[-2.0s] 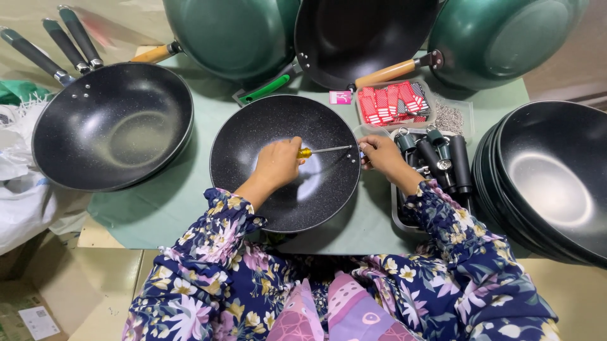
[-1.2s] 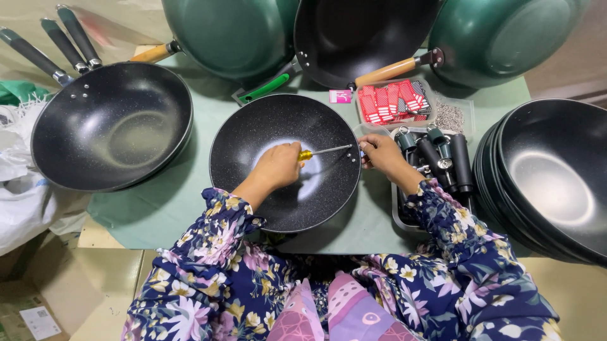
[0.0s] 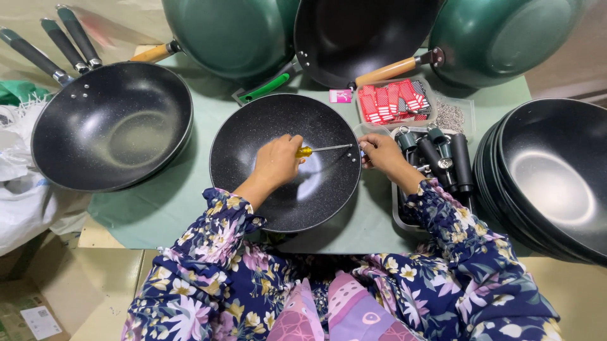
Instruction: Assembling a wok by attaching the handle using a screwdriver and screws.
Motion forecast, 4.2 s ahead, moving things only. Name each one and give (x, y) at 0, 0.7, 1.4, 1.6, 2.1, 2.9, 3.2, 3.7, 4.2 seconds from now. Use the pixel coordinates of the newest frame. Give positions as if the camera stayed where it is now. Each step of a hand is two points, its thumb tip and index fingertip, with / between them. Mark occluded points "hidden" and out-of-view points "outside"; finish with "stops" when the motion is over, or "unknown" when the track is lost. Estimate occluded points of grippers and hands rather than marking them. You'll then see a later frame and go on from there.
yellow-handled screwdriver: (308, 151) (310, 149) (308, 158) stops
left hand: (300, 161)/(296, 149) (302, 158)/(298, 147) (298, 167)/(298, 154) (302, 168)/(298, 156) (302, 168)/(301, 154) (306, 169)/(299, 161) stops

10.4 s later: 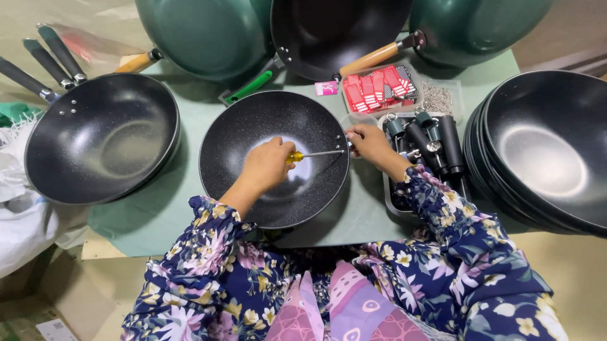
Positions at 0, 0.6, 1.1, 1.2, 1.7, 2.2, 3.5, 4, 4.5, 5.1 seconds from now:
yellow-handled screwdriver: (300, 156) (305, 146) (403, 170) stops
black wok handle: hidden hidden hidden hidden hidden hidden hidden (399, 133) (397, 99) (345, 119)
black wok handle: (421, 141) (421, 141) (421, 141) (421, 141) (421, 141) (422, 142) hidden hidden (450, 149) (450, 149)
left hand: (293, 167)/(290, 153) (294, 151)/(291, 147) (388, 165)/(387, 169) (390, 164)/(387, 168) (398, 176)/(390, 170) (399, 155)/(395, 150) (390, 145)/(397, 148) (391, 144)/(396, 145) (367, 130)/(365, 125) (326, 127)/(331, 123)
right hand: (350, 133)/(346, 132) (389, 112)/(386, 104) (405, 132)/(397, 136) (401, 142)/(395, 141) (400, 150)/(393, 147) (436, 122)/(424, 116) (410, 139)/(413, 127) (402, 133)/(411, 112) (388, 113)/(405, 80) (341, 126)/(355, 97)

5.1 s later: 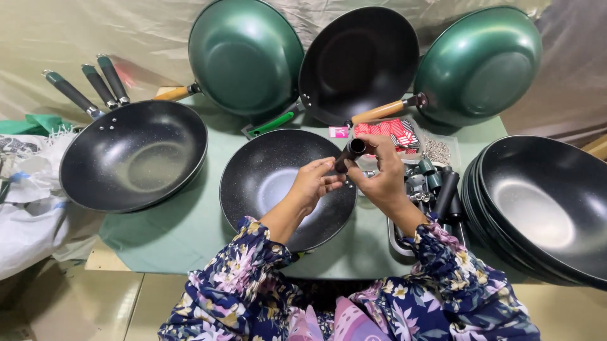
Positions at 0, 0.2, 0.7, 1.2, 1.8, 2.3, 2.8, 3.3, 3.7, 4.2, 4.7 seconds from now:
black wok handle: (350, 155) (344, 157) (326, 156) (340, 170) (336, 154) (338, 150) (337, 152) (342, 151) (334, 154) stops
left hand: (332, 162)/(336, 159) (326, 159)/(330, 158) (326, 146)/(303, 123) (354, 178)/(342, 141) (335, 159)/(326, 131) (316, 150)/(316, 141) (318, 157)/(320, 143) (326, 156)/(322, 138) (326, 153)/(320, 133) (333, 157)/(325, 144) (334, 159)/(325, 147)
right hand: (347, 160)/(361, 137) (342, 166)/(356, 141) (329, 178)/(332, 158) (322, 178)/(330, 169) (341, 165)/(341, 149) (342, 155)/(358, 135) (340, 160)/(353, 139) (350, 160)/(360, 142) (347, 159)/(342, 158) (340, 164)/(340, 153) (334, 173)/(335, 151)

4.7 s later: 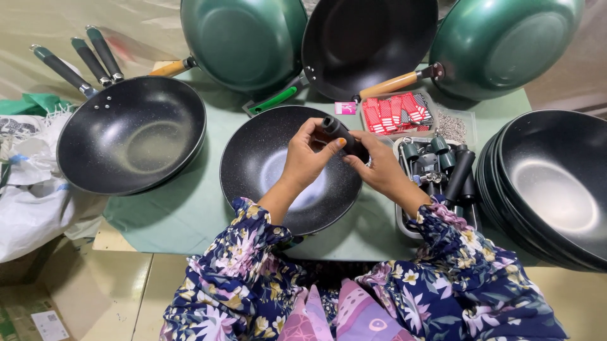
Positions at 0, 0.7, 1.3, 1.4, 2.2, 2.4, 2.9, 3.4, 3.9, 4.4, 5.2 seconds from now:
black wok handle: (343, 136) (350, 145) (409, 129) (412, 130) (408, 154) (408, 154) (408, 157) (409, 154) (404, 158) (397, 160) (396, 161)
left hand: (344, 141)/(334, 128) (356, 151)/(344, 134) (362, 164)/(358, 145) (368, 171)/(363, 149) (372, 173)/(370, 149) (375, 173)/(376, 140) (372, 167)/(372, 156) stops
right hand: (344, 156)/(345, 133) (347, 156)/(344, 135) (401, 135)/(409, 121) (407, 136)/(414, 125) (410, 164)/(404, 149) (410, 164)/(403, 149) (410, 168)/(404, 151) (406, 164)/(401, 147) (411, 167)/(401, 152) (399, 169)/(392, 154) (397, 170)/(389, 155)

